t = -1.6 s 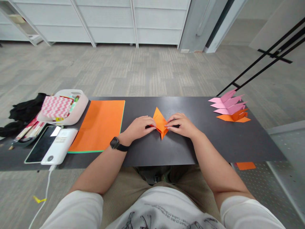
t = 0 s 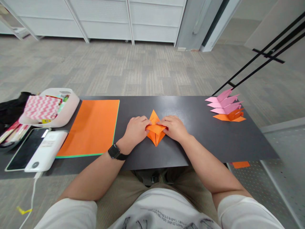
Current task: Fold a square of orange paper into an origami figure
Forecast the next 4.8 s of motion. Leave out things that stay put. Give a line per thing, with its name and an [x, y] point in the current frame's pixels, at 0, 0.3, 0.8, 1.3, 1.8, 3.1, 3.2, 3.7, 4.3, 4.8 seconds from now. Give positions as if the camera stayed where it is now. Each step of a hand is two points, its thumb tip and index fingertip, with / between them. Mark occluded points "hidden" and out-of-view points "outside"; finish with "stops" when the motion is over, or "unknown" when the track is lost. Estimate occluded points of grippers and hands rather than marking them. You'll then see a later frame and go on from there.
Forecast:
partly folded orange origami paper: [155, 128] [156, 130] [157, 126] [153, 119] [153, 118] [150, 119] [150, 119] [155, 122] [157, 120] [157, 119]
left hand: [146, 128]/[151, 127] [150, 128]/[152, 126] [149, 124]/[152, 119] [147, 123]/[149, 111] [148, 124]/[149, 109] [147, 129]/[151, 122] [147, 128]/[149, 124] [148, 128]/[148, 129] [148, 124]/[150, 125] [146, 122]/[150, 121]
right hand: [162, 126]/[156, 125] [162, 127]/[156, 121] [162, 123]/[160, 108] [157, 129]/[154, 125] [151, 130]/[151, 124] [152, 132]/[153, 128] [154, 132]/[154, 130] [167, 126]/[163, 125] [174, 126]/[167, 123] [159, 133]/[153, 128]

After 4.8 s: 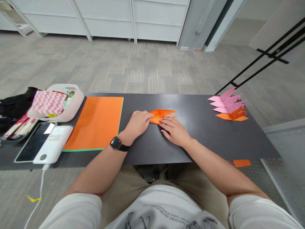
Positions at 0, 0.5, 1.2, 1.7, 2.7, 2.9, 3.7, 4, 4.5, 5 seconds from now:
left hand: [150, 119]/[153, 118] [143, 119]/[150, 116] [143, 121]/[149, 119] [155, 128]/[162, 123] [160, 135]/[158, 125] [159, 134]/[157, 124] [159, 136]/[157, 124] [156, 134]/[153, 121] [143, 116]/[142, 111] [147, 113]/[145, 114]

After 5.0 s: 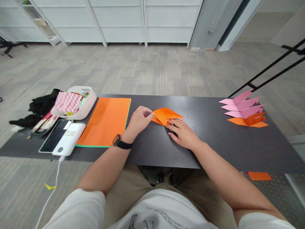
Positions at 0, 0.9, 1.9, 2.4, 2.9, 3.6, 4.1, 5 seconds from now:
left hand: [152, 114]/[151, 115] [165, 136]/[167, 127] [162, 138]/[164, 127] [164, 136]/[166, 127] [164, 134]/[165, 126] [164, 141]/[164, 132] [165, 141]/[167, 133] [161, 136]/[164, 131]
right hand: [170, 133]/[164, 128] [170, 133]/[165, 127] [170, 133]/[164, 127] [178, 127]/[172, 125] [170, 131]/[165, 126] [170, 136]/[165, 133] [175, 128]/[171, 126] [168, 123]/[164, 120]

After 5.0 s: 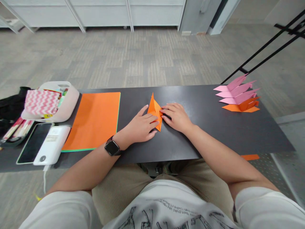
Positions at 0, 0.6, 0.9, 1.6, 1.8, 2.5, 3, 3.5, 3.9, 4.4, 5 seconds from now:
right hand: [163, 117]/[159, 113] [163, 116]/[159, 114] [163, 116]/[159, 114] [164, 114]/[159, 113] [162, 115]/[160, 116] [161, 123]/[160, 116] [161, 129]/[160, 116] [164, 126]/[160, 115] [166, 122]/[160, 119] stops

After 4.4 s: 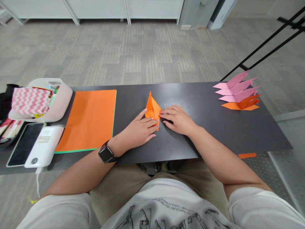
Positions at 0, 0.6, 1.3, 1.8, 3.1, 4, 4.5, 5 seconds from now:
partly folded orange origami paper: [153, 111] [153, 111] [153, 111] [153, 111] [155, 116] stops
left hand: [155, 135]/[159, 128] [155, 135]/[159, 129] [154, 136]/[160, 132] [154, 136]/[160, 132] [146, 113]/[148, 110] [148, 113]/[146, 112] [152, 118]/[149, 112] [152, 118]/[151, 109]
right hand: [164, 121]/[158, 118] [164, 122]/[157, 117] [165, 122]/[157, 118] [164, 124]/[159, 123] [161, 124]/[159, 118] [165, 124]/[166, 125] [165, 124]/[167, 127] [167, 131]/[170, 129]

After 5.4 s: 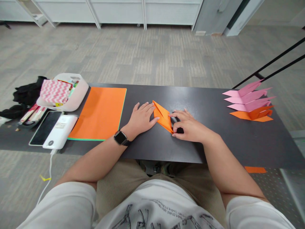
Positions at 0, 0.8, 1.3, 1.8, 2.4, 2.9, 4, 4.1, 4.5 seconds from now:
left hand: [158, 118]/[157, 108] [160, 121]/[162, 115] [159, 136]/[166, 133] [158, 141]/[166, 135] [159, 148]/[167, 137] [160, 149]/[167, 137] [161, 151]/[167, 137] [161, 151]/[167, 137] [161, 147]/[166, 132]
right hand: [174, 135]/[177, 134] [166, 127]/[160, 119] [166, 126]/[161, 119] [167, 124]/[160, 119] [167, 125]/[160, 118] [165, 122]/[158, 114] [162, 116]/[155, 107] stops

